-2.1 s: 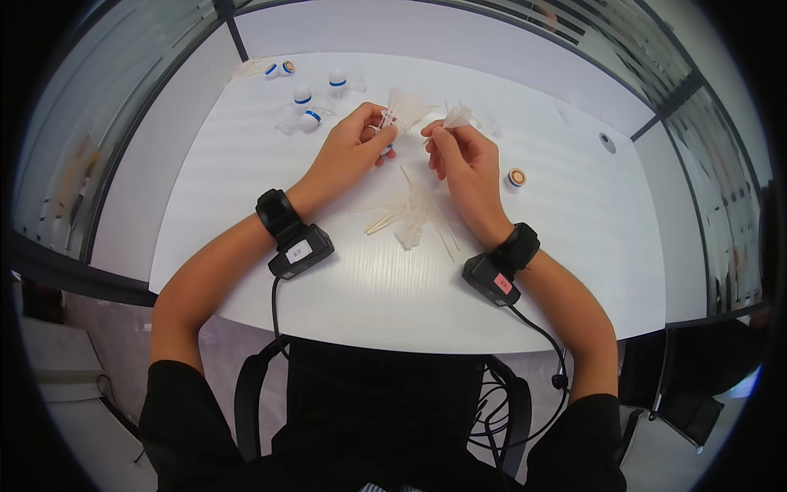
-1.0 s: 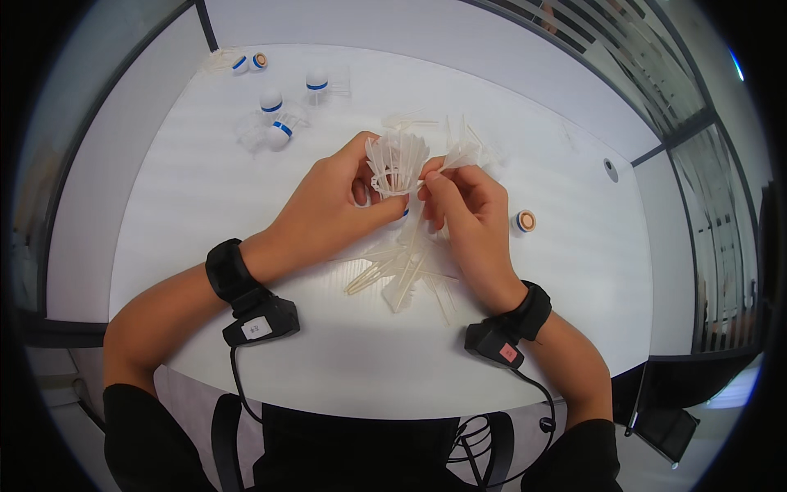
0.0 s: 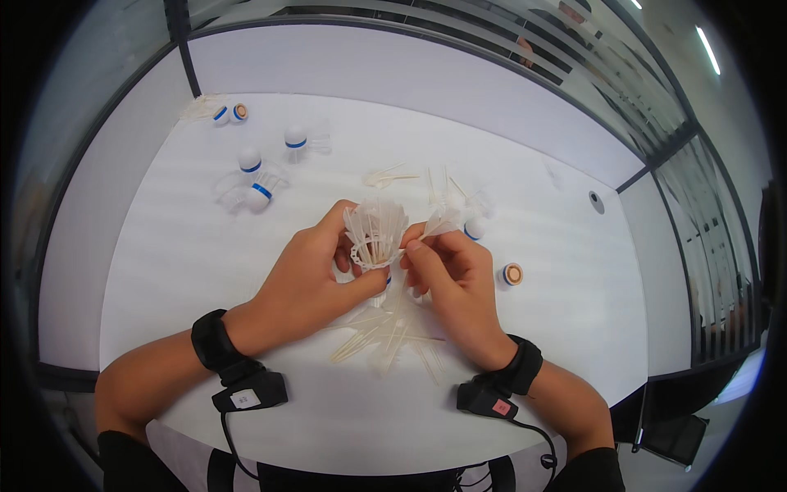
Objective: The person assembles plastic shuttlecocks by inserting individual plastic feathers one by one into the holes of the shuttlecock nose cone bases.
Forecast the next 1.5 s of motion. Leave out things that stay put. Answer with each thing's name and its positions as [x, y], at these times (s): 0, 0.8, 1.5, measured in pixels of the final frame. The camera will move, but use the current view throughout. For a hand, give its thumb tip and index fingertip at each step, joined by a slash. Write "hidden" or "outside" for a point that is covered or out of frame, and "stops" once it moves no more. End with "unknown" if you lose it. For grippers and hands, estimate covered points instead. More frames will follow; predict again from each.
partly assembled white shuttlecock with blue band: [375, 240] [388, 227] [396, 227]
white plastic feather: [437, 226] [446, 216] [459, 210]
left hand: [385, 273]/[374, 230] [395, 262]/[371, 231] [393, 252]/[403, 208]
right hand: [413, 245]/[404, 245] [422, 231]/[412, 239] [443, 233]/[432, 241]

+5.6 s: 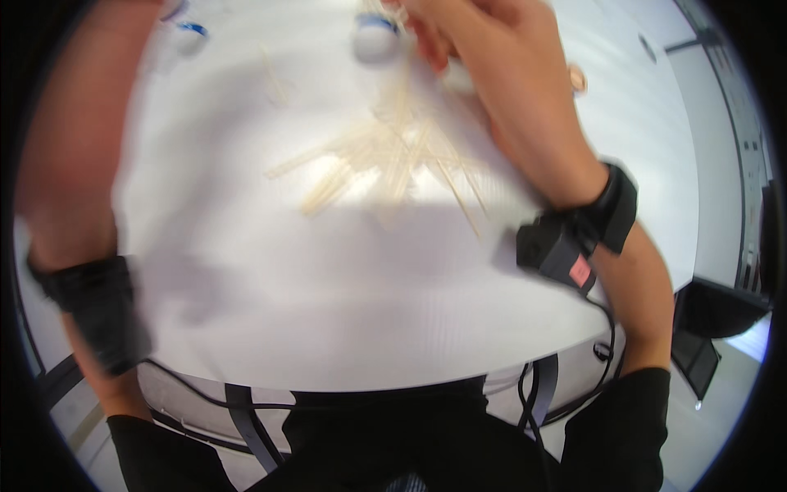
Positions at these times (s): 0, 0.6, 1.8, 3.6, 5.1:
partly assembled white shuttlecock with blue band: [379, 17] [379, 17] [366, 13] [361, 31] [358, 32]
right hand: outside/[370, 6] [422, 10]/[405, 26] [440, 0]/[411, 24] [422, 14]/[398, 26] unknown

